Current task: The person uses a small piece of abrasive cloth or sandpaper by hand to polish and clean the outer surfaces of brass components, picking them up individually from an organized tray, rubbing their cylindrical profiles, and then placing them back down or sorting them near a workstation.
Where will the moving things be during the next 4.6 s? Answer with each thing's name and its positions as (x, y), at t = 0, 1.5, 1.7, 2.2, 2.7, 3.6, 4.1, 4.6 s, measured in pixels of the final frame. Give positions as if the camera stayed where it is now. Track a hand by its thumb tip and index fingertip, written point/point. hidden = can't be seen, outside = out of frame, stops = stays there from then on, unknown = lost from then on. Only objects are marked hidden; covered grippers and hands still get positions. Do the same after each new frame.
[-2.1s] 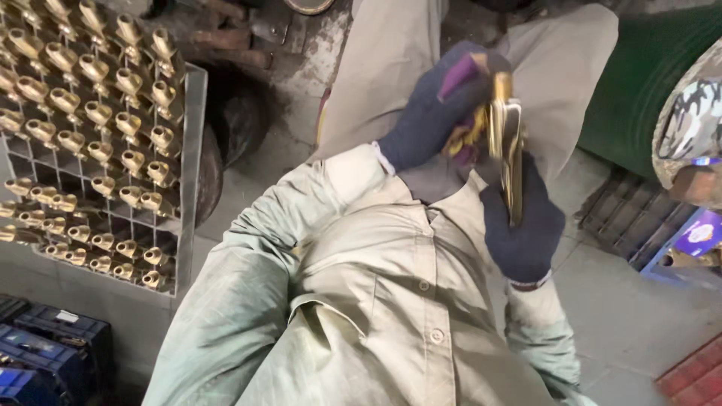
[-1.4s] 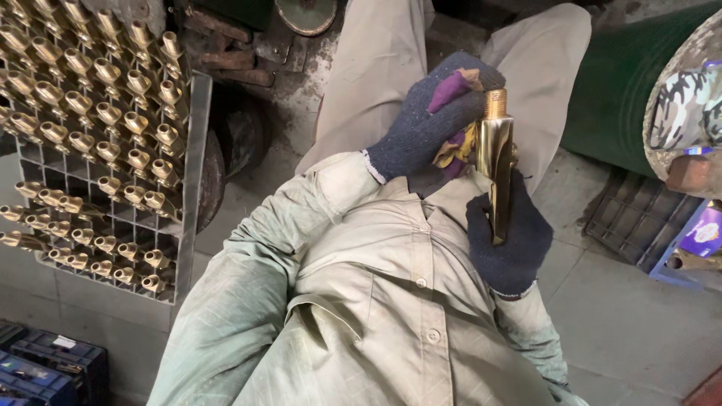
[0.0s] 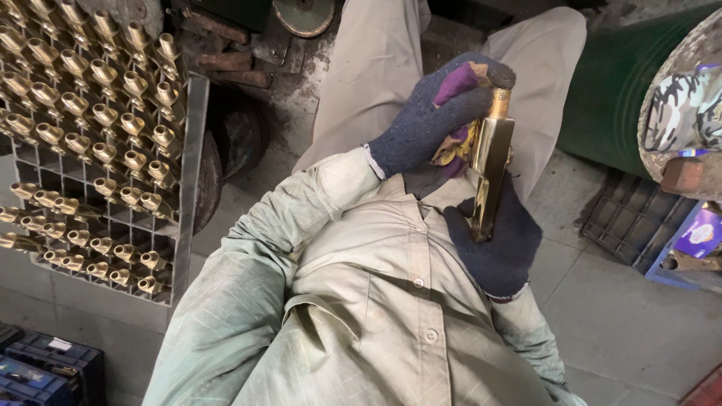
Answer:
brass tap body: (492, 164) (501, 168) (495, 170) (411, 145) (293, 131) (329, 131) (355, 136) (350, 135)
purple and yellow rag: (458, 124) (478, 123) (471, 128) (386, 108) (276, 99) (313, 108) (333, 103) (329, 106)
brown polishing compound bar: (684, 176) (684, 176) (684, 176) (684, 176) (688, 176) (562, 99) (474, 24) (589, 56)
left hand: (483, 101)/(503, 80) (514, 103)/(512, 99) (511, 100)/(513, 102) (397, 74)/(418, 62) (325, 44)/(348, 50) (319, 67)/(340, 74) (341, 73)/(351, 66) (337, 64)/(356, 71)
right hand: (445, 210)/(493, 162) (467, 211)/(478, 184) (454, 209)/(488, 177) (445, 228)/(477, 178) (681, 162)/outside (590, 106)/(600, 75) (483, 20)/(480, 7) (612, 67)/(603, 47)

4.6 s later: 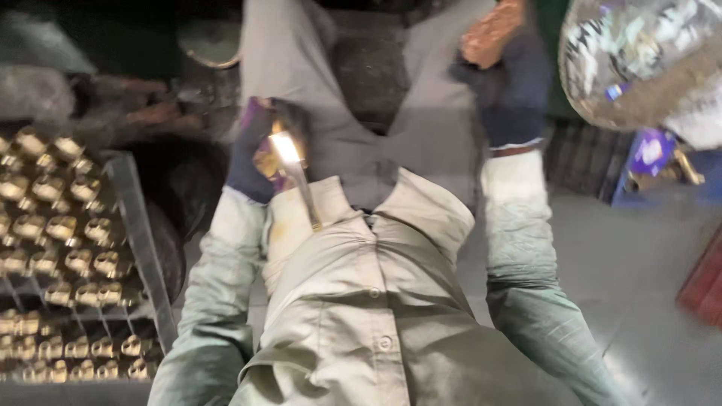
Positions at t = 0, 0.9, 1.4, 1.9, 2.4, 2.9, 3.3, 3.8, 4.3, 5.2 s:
brass tap body: (293, 169) (397, 166) (421, 159) (403, 115) (397, 31) (394, 28) (391, 24) (398, 66) (414, 165) (419, 158)
purple and yellow rag: (264, 149) (372, 137) (385, 129) (377, 103) (378, 32) (378, 28) (377, 30) (375, 68) (371, 148) (373, 145)
brown polishing compound bar: (492, 32) (627, 105) (617, 116) stops
left hand: (258, 108)/(279, 108) (393, 92)/(400, 93) (402, 90)/(415, 82) (370, 66)/(384, 58) outside outside outside (367, 22)/(380, 26) (376, 114)/(389, 100) (390, 111)/(387, 95)
right hand: (507, 47)/(496, 28) (605, 113)/(631, 91) (394, 218)/(425, 153) (389, 163)/(411, 125) (382, 42)/(401, 44) (380, 26)/(395, 28) (378, 19)/(394, 15) (394, 100)/(409, 83) (409, 208)/(428, 167) (418, 217)/(430, 164)

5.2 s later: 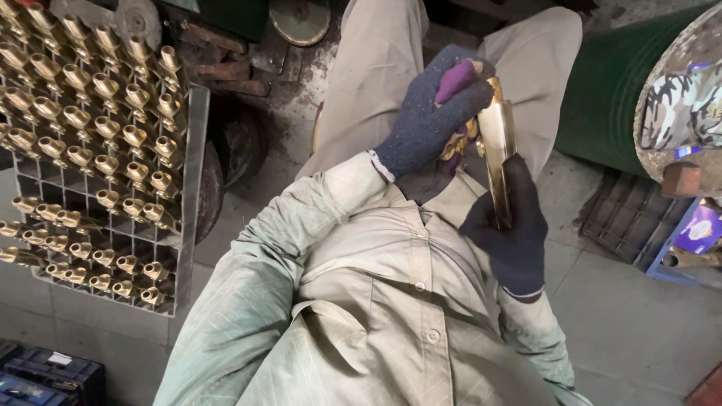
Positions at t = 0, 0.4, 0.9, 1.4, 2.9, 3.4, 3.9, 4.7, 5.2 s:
brass tap body: (498, 150) (487, 146) (489, 52) (489, 37) (502, 164) (498, 169) (497, 166) (495, 33) (489, 68)
purple and yellow rag: (457, 126) (456, 126) (466, 56) (469, 41) (468, 136) (464, 141) (463, 138) (473, 41) (451, 75)
left hand: (486, 96)/(485, 81) (468, 83)/(479, 76) (472, 8)/(486, 5) outside/(497, 11) (497, 104)/(505, 92) (489, 105)/(502, 93) (483, 108)/(497, 94) outside (470, 30)/(474, 34)
right hand: (478, 208)/(503, 161) (468, 189)/(492, 154) (477, 64)/(491, 70) (480, 25)/(492, 35) (467, 211)/(499, 171) (465, 214)/(502, 178) (464, 210)/(501, 176) (485, 35)/(499, 48) (495, 98)/(496, 82)

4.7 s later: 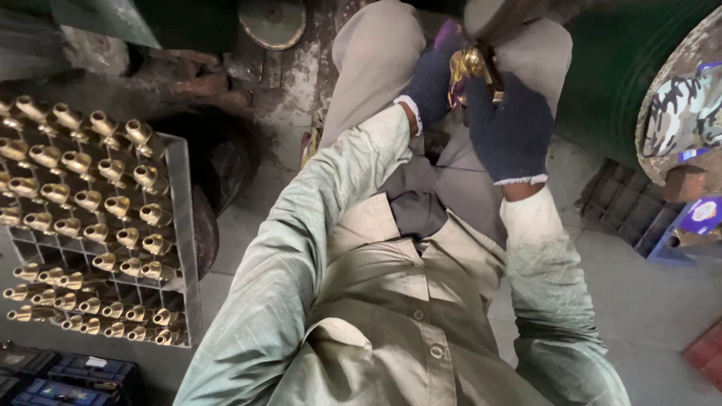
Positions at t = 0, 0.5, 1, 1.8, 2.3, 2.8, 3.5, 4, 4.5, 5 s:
brass tap body: (481, 68) (476, 108) (478, 221) (483, 145) (497, 59) (493, 59) (484, 62) (477, 63) (480, 66) (496, 164)
purple and yellow rag: (458, 70) (437, 107) (421, 218) (404, 157) (425, 81) (423, 82) (425, 83) (424, 86) (429, 86) (446, 135)
left hand: (475, 21)/(493, 16) (454, 62)/(459, 62) (442, 199)/(444, 163) (420, 125)/(418, 127) (438, 35)/(445, 39) (438, 35)/(442, 38) (431, 38)/(437, 40) (429, 40)/(438, 41) (437, 39)/(440, 39) (483, 103)/(492, 89)
right hand: (469, 81)/(486, 88) (483, 151)/(484, 131) (484, 256)/(505, 218) (494, 161)/(518, 140) (516, 86)/(530, 57) (511, 81)/(519, 53) (510, 82)/(508, 58) (517, 77)/(506, 65) (526, 74)/(517, 74) (498, 223)/(504, 178)

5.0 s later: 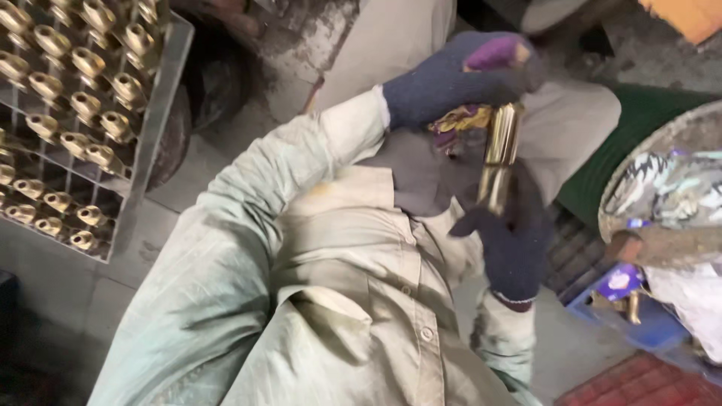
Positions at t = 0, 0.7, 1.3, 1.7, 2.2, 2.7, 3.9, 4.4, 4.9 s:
brass tap body: (499, 156) (474, 225) (475, 229) (472, 229) (477, 195) (485, 96) (509, 60) (489, 196) (484, 238)
purple and yellow rag: (465, 113) (463, 181) (463, 187) (460, 188) (442, 161) (439, 87) (472, 70) (462, 153) (472, 185)
left hand: (512, 91)/(521, 83) (519, 176)/(536, 155) (517, 181)/(526, 165) (517, 183)/(508, 170) (477, 142)/(475, 132) (476, 51)/(470, 63) (502, 25)/(508, 26) (507, 132)/(510, 131) (523, 179)/(522, 172)
right hand: (480, 212)/(497, 174) (428, 271)/(424, 233) (430, 277)/(422, 243) (430, 278)/(419, 242) (448, 219)/(489, 196) (488, 124)/(497, 108) (521, 89)/(515, 93) (461, 232)/(498, 200) (427, 264)/(498, 236)

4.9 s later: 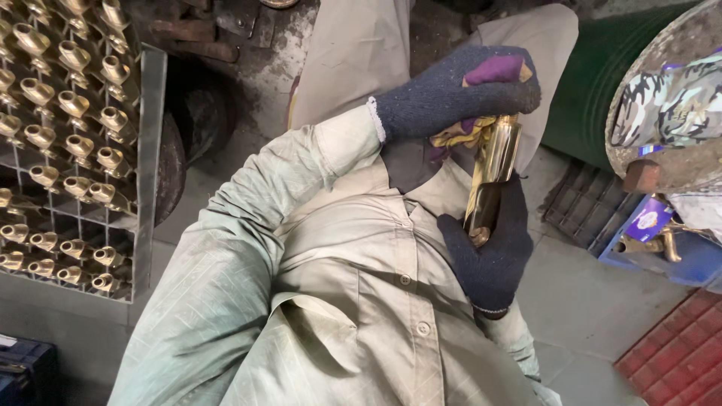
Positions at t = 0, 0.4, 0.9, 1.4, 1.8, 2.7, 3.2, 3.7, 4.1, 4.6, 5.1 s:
brass tap body: (493, 175) (491, 174) (488, 167) (482, 167) (472, 142) (489, 12) (473, 7) (470, 6) (477, 19) (486, 25) (468, 6)
purple and yellow rag: (468, 124) (464, 125) (462, 123) (460, 115) (406, 134) (425, 34) (417, 27) (413, 27) (421, 37) (428, 41) (413, 25)
left hand: (518, 100)/(516, 97) (513, 99)/(518, 97) (520, 90)/(494, 95) (505, 91)/(512, 84) (428, 106)/(436, 96) outside outside outside outside outside/(449, 5) outside
right hand: (442, 218)/(507, 170) (441, 219)/(506, 170) (441, 216)/(490, 166) (434, 212)/(500, 160) (489, 166)/(515, 133) (510, 33)/outside (495, 36)/(512, 20) (487, 35)/(502, 16) (489, 42)/(503, 24) (489, 47)/(504, 19) (478, 33)/(503, 20)

